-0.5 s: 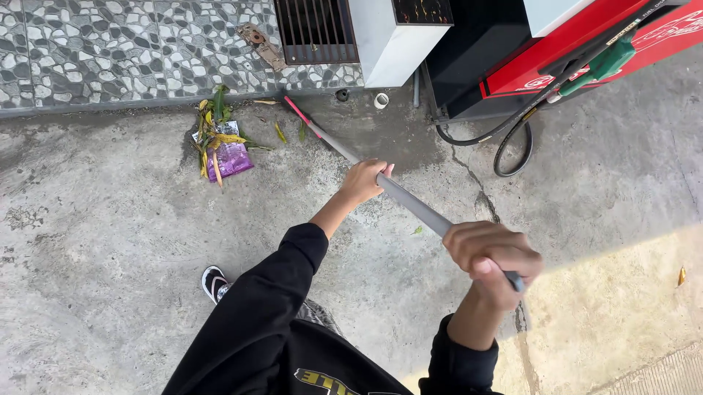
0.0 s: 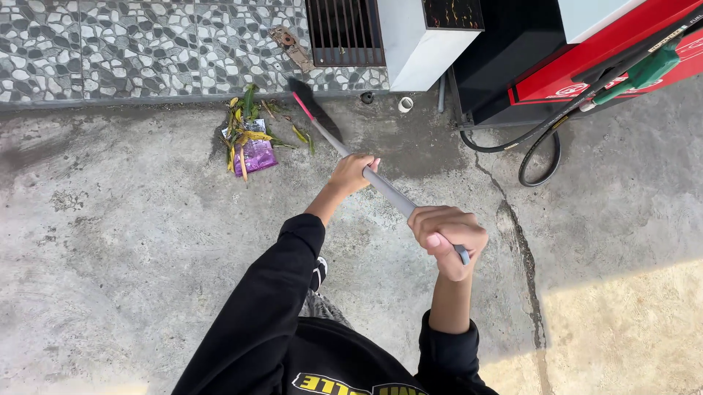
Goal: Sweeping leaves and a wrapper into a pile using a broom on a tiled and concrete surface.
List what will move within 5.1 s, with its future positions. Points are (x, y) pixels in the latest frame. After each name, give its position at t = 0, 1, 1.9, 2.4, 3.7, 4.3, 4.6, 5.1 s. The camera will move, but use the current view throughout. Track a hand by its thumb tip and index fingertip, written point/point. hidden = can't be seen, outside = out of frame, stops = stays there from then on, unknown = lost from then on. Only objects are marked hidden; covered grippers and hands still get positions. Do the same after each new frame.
broom with grey handle and pink head: (341, 149) (249, 173) (307, 240) (462, 328) (449, 327) (433, 246) (352, 212) (340, 180)
pile of green and yellow leaves: (244, 121) (244, 121) (244, 121) (244, 121) (244, 121) (244, 121) (242, 167) (237, 137)
left hand: (377, 164)/(366, 176) (279, 136)/(272, 152) (341, 198)/(331, 207) (466, 288)/(449, 294) (451, 320)/(446, 324) (436, 229)/(422, 231) (380, 226)/(377, 229) (366, 198)/(364, 202)
right hand: (425, 235)/(432, 261) (239, 299)/(296, 305) outside outside outside (500, 356)/(458, 361) (552, 350)/(497, 360) (432, 303)/(404, 313)

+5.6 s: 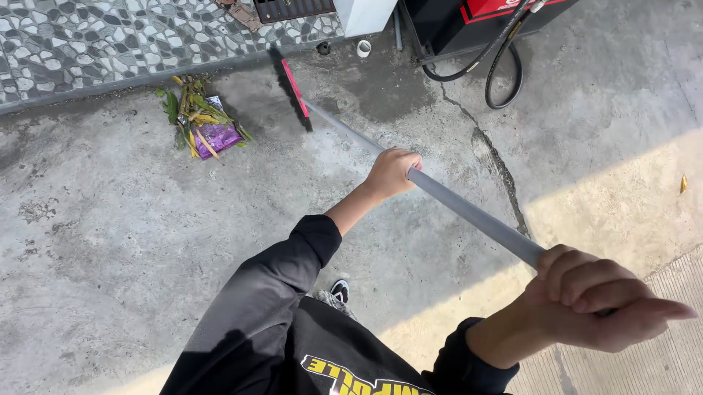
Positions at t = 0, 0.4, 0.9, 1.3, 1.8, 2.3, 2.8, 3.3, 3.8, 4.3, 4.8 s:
broom with grey handle and pink head: (373, 149) (503, 243) (394, 208) (384, 181) (344, 180) (332, 201) (146, 165) (126, 111) (177, 58) (126, 75) (159, 14)
purple plastic wrapper: (216, 135) (216, 135) (216, 135) (216, 135) (156, 168) (134, 159) (109, 150) (149, 95) (144, 62) (151, 75) (140, 59)
pile of green and yellow leaves: (194, 110) (194, 110) (194, 110) (194, 110) (155, 137) (125, 129) (100, 116) (127, 80) (123, 36) (134, 51) (125, 25)
left hand: (409, 171)/(412, 175) (501, 231)/(486, 234) (413, 213)/(411, 218) (403, 193)/(402, 195) (380, 190)/(381, 192) (391, 202)/(396, 189) (216, 142)/(212, 148) (210, 109)/(211, 108) (254, 88)/(253, 90) (215, 98)/(221, 100) (263, 50)/(260, 59)
right hand: (661, 320)/(577, 311) (605, 337)/(557, 342) (622, 321)/(569, 334) (569, 297)/(515, 308) (618, 290)/(556, 301) (668, 191)/(630, 220) (258, 48)/(254, 116) outside/(287, 32) outside/(305, 3) outside/(249, 6) outside

